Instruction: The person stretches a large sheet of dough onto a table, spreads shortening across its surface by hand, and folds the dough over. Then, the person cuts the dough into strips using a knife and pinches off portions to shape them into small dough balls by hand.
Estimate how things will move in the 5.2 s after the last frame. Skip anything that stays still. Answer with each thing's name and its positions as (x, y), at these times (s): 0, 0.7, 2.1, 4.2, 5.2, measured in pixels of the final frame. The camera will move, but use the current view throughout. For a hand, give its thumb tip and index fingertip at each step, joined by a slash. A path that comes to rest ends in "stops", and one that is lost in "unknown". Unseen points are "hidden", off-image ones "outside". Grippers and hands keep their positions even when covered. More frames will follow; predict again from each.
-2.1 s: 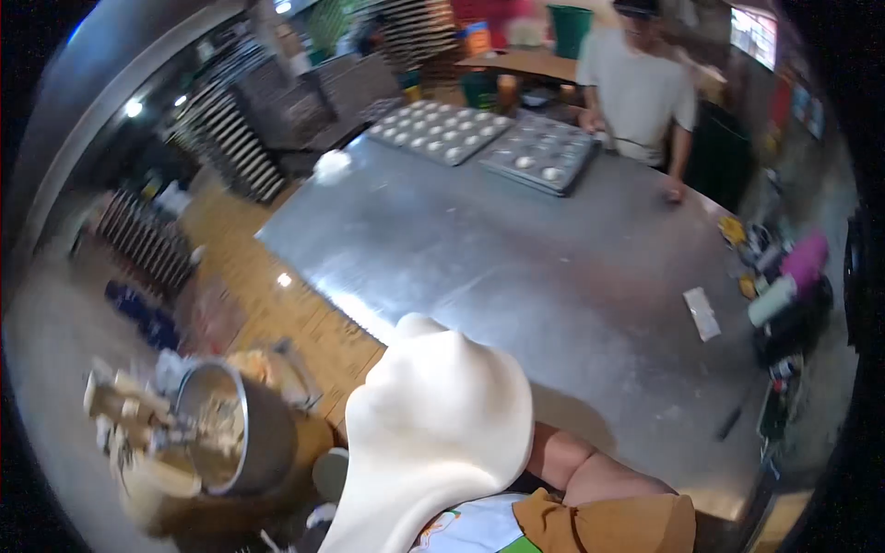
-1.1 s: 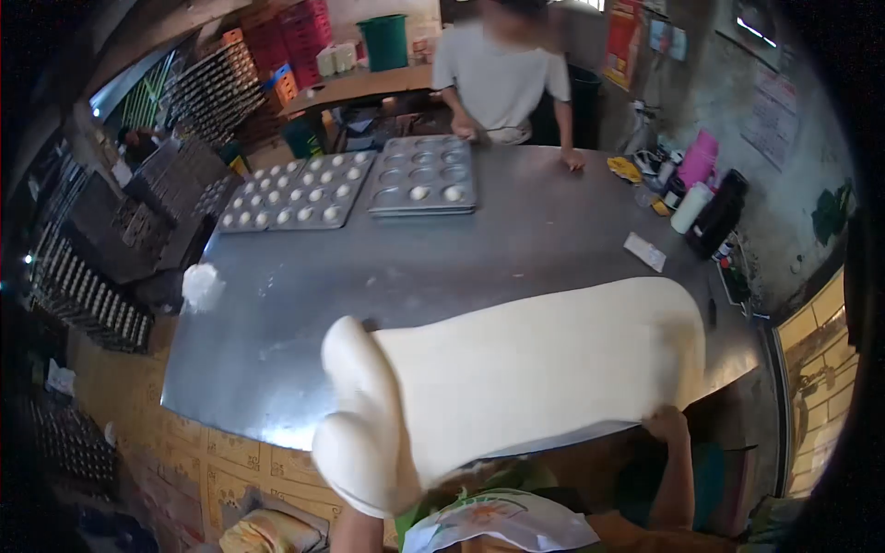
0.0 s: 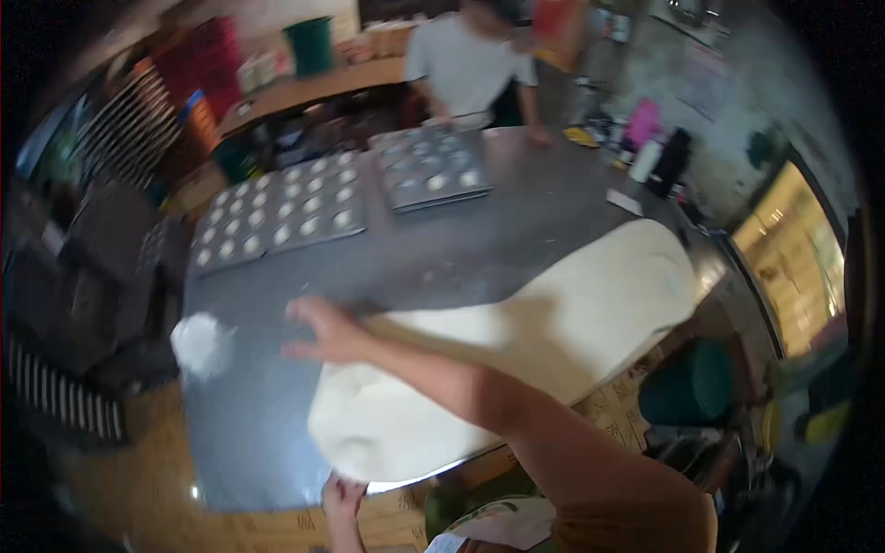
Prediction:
large sheet of dough: (505, 353) (570, 308) stops
clear plastic cup with grey rim: (610, 156) (610, 156) (610, 156) hidden (775, 203)
left hand: (348, 477)/(350, 466) (424, 373)/(410, 348) (558, 385)/(532, 345) unknown
right hand: (295, 347)/(301, 321) (590, 496)/(585, 499) (626, 500)/(619, 504) unknown

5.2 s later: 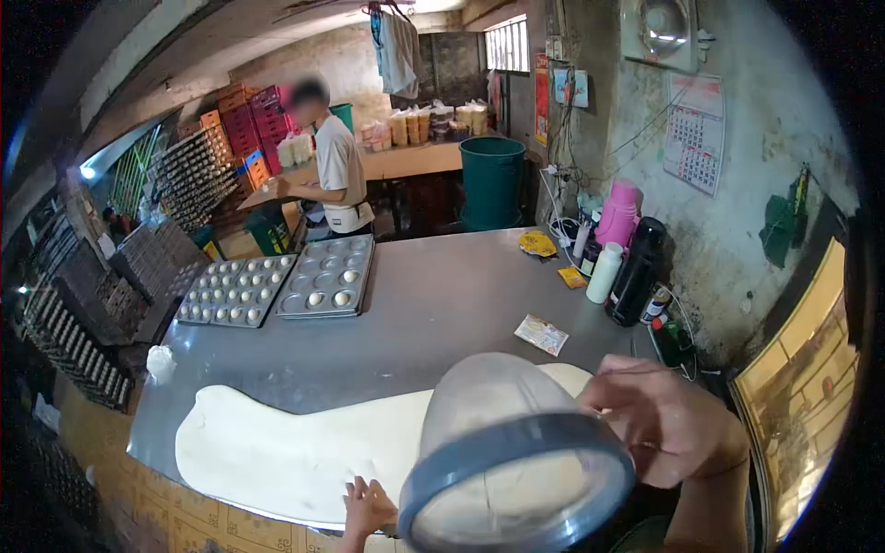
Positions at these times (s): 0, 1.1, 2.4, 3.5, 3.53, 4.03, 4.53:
large sheet of dough: (366, 449) (366, 449) (366, 449) (594, 327) (595, 324) (281, 452) (281, 452)
clear plastic cup with grey rim: (509, 456) (581, 469) (567, 285) stops
left hand: (395, 511)/(377, 487) (349, 475)/(328, 443) (374, 522)/(365, 494) (620, 455)/(613, 440) (621, 454)/(614, 439) (535, 474)/(521, 454) outside/(421, 540)
right hand: (598, 457)/(587, 442) (666, 496)/(681, 484) (588, 359)/(592, 357) (616, 369)/(623, 358) (617, 366)/(624, 356) (567, 395)/(569, 372) (553, 397)/(558, 377)

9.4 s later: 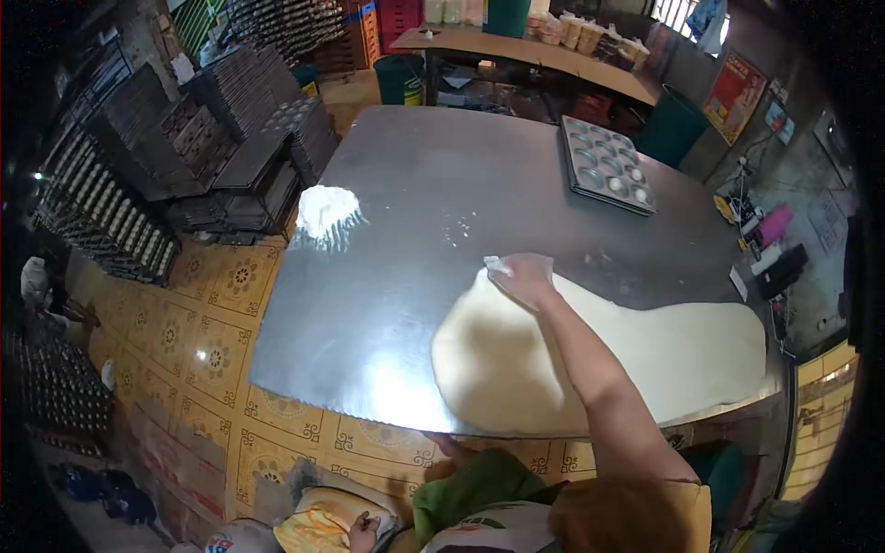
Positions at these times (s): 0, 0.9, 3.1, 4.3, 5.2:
left hand: (379, 515)/(374, 509) (464, 527)/(456, 524) (637, 464)/(622, 463) (585, 465)/(585, 468) (556, 545)/(558, 538)
right hand: (491, 280)/(499, 269) (591, 372)/(593, 357) (757, 344)/(757, 340) (751, 374)/(757, 365) (695, 325)/(698, 321)

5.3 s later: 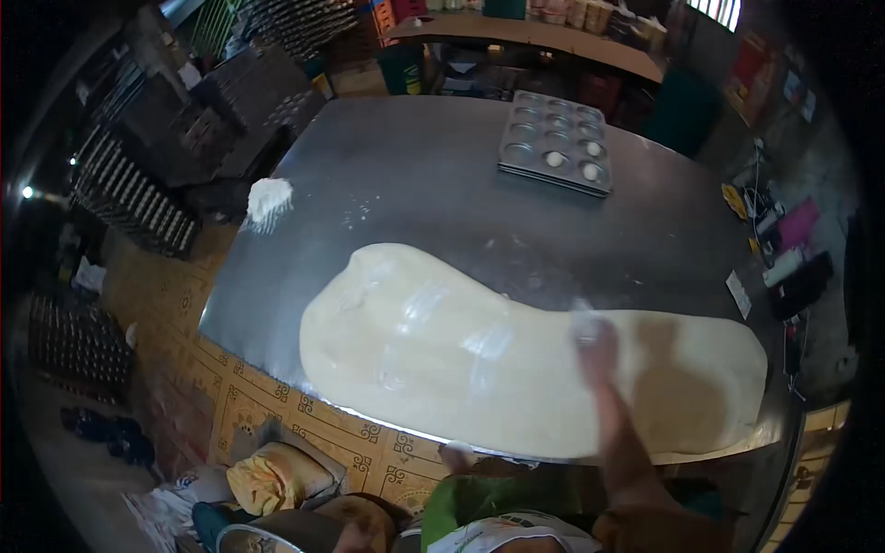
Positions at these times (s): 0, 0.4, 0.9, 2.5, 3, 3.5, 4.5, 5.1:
large sheet of dough: (532, 376) (532, 376) (532, 376) (532, 376) (556, 372) (558, 370) (597, 391) (624, 405)
left hand: (377, 530)/(374, 521) (330, 492)/(331, 490) (315, 489)/(320, 491) (255, 335)/(261, 336) (341, 311)/(340, 300) (408, 421)/(393, 369) unknown
right hand: (579, 335)/(591, 321) (362, 395)/(367, 372) (366, 286)/(366, 264) (335, 295)/(355, 275) (525, 314)/(553, 301) (626, 338)/(649, 331) unknown

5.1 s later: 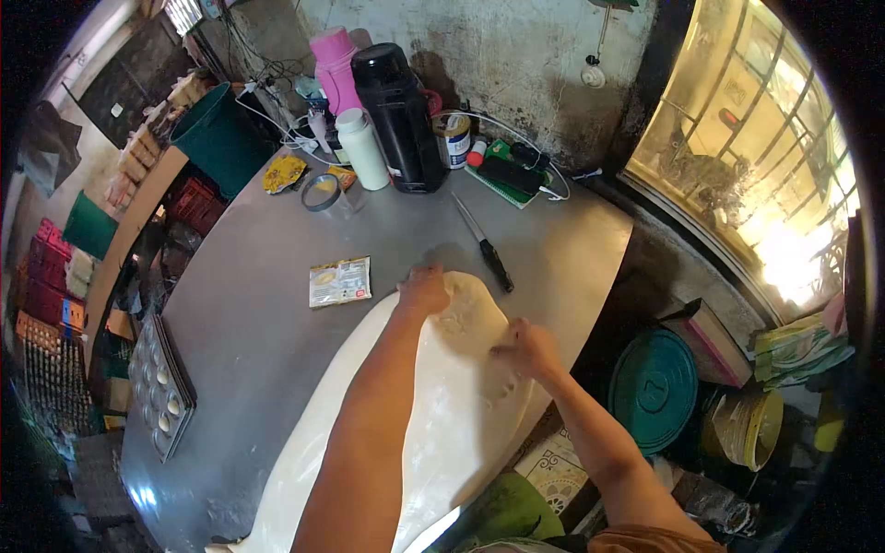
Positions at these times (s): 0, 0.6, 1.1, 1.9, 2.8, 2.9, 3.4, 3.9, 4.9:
large sheet of dough: (422, 442) (352, 491) (354, 473) stops
black-handled knife: (483, 242) (483, 242) (483, 242) (382, 378) (449, 431) (468, 401) (532, 386) (359, 403) (271, 457)
white and yellow sachet: (340, 282) (340, 282) (340, 282) (340, 282) (340, 282) (340, 282) (351, 276) (266, 400) (264, 435)
left hand: (438, 286)/(438, 276) (317, 489)/(303, 464) outside/(341, 552) outside (312, 552)/(306, 543) (313, 511)/(309, 502) (331, 270)/(326, 255) (252, 401)/(252, 391) (249, 449)/(250, 443)
right hand: (501, 352)/(515, 332) (362, 416)/(349, 369) (457, 398)/(454, 361) (376, 433)/(370, 423) (456, 478)/(460, 484) (479, 451)/(481, 457) (541, 417)/(541, 425) (381, 446)/(382, 431) (294, 489)/(289, 464)

